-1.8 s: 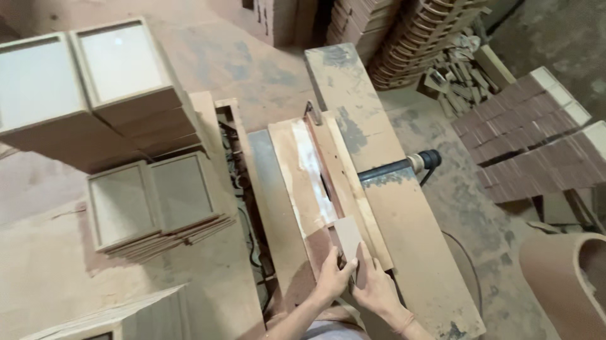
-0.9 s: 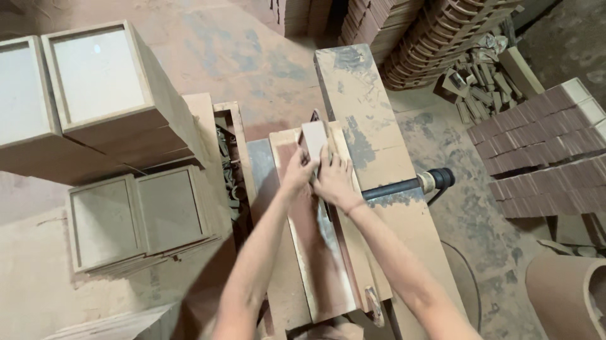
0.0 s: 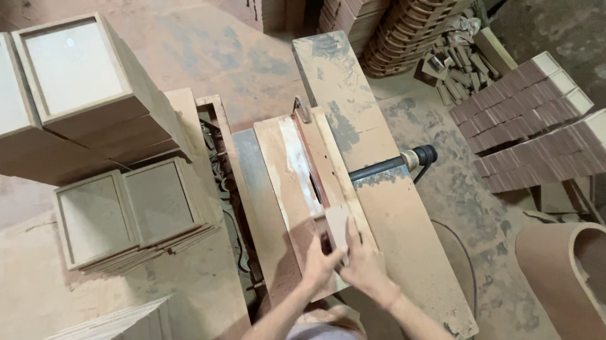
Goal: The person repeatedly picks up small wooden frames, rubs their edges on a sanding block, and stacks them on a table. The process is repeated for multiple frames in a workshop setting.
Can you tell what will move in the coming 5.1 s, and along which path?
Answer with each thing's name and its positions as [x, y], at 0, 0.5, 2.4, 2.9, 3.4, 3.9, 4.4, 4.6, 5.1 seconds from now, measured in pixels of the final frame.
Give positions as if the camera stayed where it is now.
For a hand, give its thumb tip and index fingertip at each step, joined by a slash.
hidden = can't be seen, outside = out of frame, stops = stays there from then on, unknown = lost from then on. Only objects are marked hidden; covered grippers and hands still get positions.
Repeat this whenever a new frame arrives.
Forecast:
wooden box frame: [334, 229] [306, 147] [296, 131] [341, 246] [325, 193] [301, 132] [270, 171] [222, 238] outside
thin wooden frame lid: hidden hidden hidden hidden hidden hidden [298, 168] [289, 148] [146, 191]
left hand: [343, 247]/[330, 229] [313, 161]/[301, 152] [307, 155]/[304, 144] [337, 265]/[327, 237] [332, 212]/[310, 184] [306, 139]/[295, 129] [279, 181]/[255, 176] [207, 275]/[177, 259] outside
right hand: [335, 259]/[353, 213] [311, 179]/[323, 134] [309, 157]/[317, 130] [341, 273]/[357, 234] [342, 227]/[336, 188] [315, 162]/[314, 126] [307, 180]/[308, 169] [292, 176]/[292, 162] [175, 235]/[160, 221]

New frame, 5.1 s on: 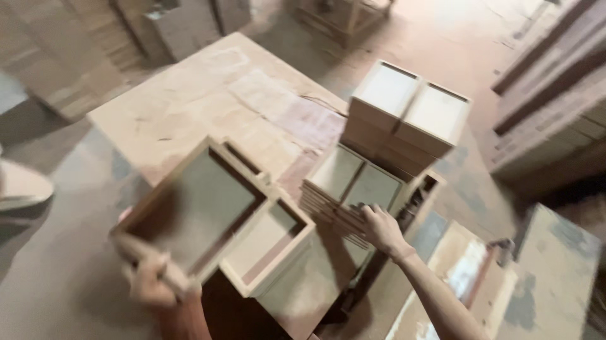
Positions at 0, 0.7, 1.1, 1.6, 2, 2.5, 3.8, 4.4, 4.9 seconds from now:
wooden box frame: [192, 217] [196, 179] [193, 181] [200, 178] stops
wooden box frame: [386, 91] [386, 91] [386, 91] [376, 105] [385, 288] outside [470, 337] outside [494, 276]
left hand: [160, 256]/[137, 212] [160, 201]/[154, 192] [150, 200]/[143, 183] [184, 246]/[157, 231] [341, 279]/[362, 286] outside outside outside [497, 289]/[480, 270]
right hand: [359, 229]/[362, 214] [357, 228]/[360, 208] [370, 198]/[365, 184] [376, 133]/[371, 124] outside/[390, 331] outside outside outside [475, 293]/[531, 283]

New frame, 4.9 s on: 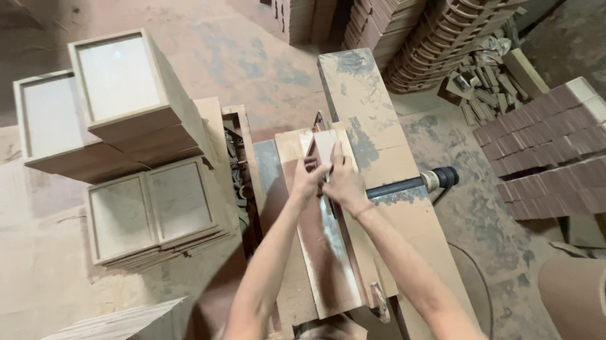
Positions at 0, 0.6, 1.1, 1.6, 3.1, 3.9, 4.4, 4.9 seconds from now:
wooden box frame: [324, 152] [355, 273] [342, 226] [325, 169] [329, 167] [239, 229] outside outside
thin wooden frame lid: hidden hidden hidden hidden hidden [303, 173] [107, 212] [103, 214]
left hand: [330, 164]/[315, 155] [357, 291]/[351, 276] [346, 249]/[340, 234] [329, 183]/[321, 176] [334, 179]/[320, 166] [207, 277]/[185, 231] outside outside
right hand: [322, 180]/[341, 138] [346, 313]/[379, 285] [364, 271]/[355, 243] [344, 202]/[334, 181] [344, 199]/[338, 162] [326, 203]/[322, 193] [155, 236]/[141, 231] [137, 241]/[133, 235]

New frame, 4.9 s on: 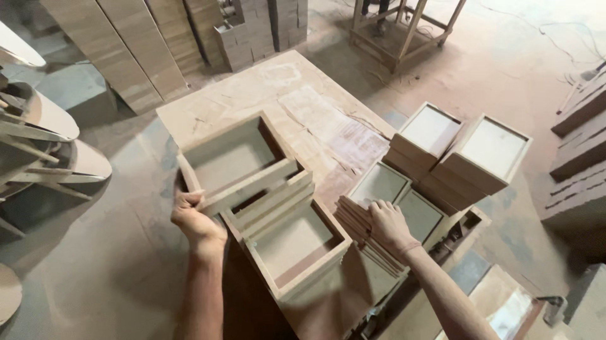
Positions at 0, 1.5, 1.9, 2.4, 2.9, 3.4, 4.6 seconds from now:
wooden box frame: [237, 162] [304, 215] stops
wooden box frame: [490, 149] outside outside outside outside outside outside
left hand: [198, 195]/[184, 160] outside outside outside outside outside outside
right hand: [369, 217]/[371, 212] outside outside outside outside outside outside

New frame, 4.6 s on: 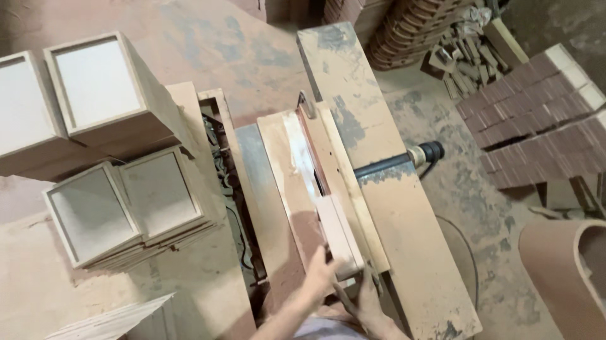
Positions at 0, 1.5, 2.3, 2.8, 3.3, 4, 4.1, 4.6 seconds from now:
wooden box frame: [338, 236] [322, 164] [334, 209] [310, 139] [281, 159] outside outside outside
thin wooden frame lid: hidden hidden hidden hidden [322, 139] [150, 179] stops
left hand: [343, 258]/[336, 242] [330, 204]/[327, 185] [344, 228]/[325, 199] [319, 147]/[302, 131] [265, 179]/[263, 159] outside outside outside
right hand: [336, 285]/[364, 253] [324, 192]/[353, 143] [358, 240]/[349, 201] [320, 170]/[323, 129] [322, 162]/[326, 151] [185, 207]/[161, 205] [182, 208]/[168, 208] [174, 219]/[167, 209]

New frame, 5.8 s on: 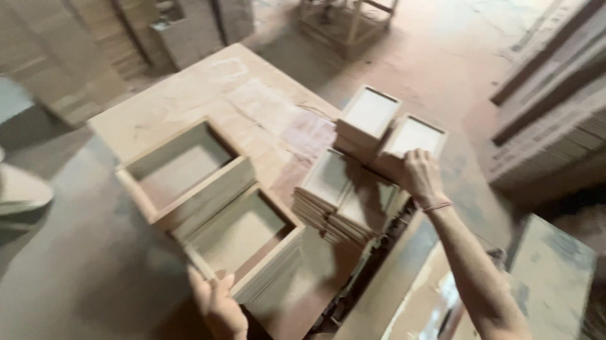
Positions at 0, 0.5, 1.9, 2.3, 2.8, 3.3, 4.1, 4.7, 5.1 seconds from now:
wooden box frame: [415, 142] [410, 222] [468, 319] [491, 276] outside outside [478, 324] outside [462, 330]
left hand: [226, 277]/[195, 258] [227, 273]/[189, 258] [454, 336]/[446, 327] [485, 292]/[478, 283] outside outside [456, 290]/[460, 310] outside outside/[445, 329]
right hand: [406, 168]/[409, 159] [406, 259]/[408, 250] outside/[481, 338] [462, 295]/[504, 283] outside outside [460, 339]/outside outside outside

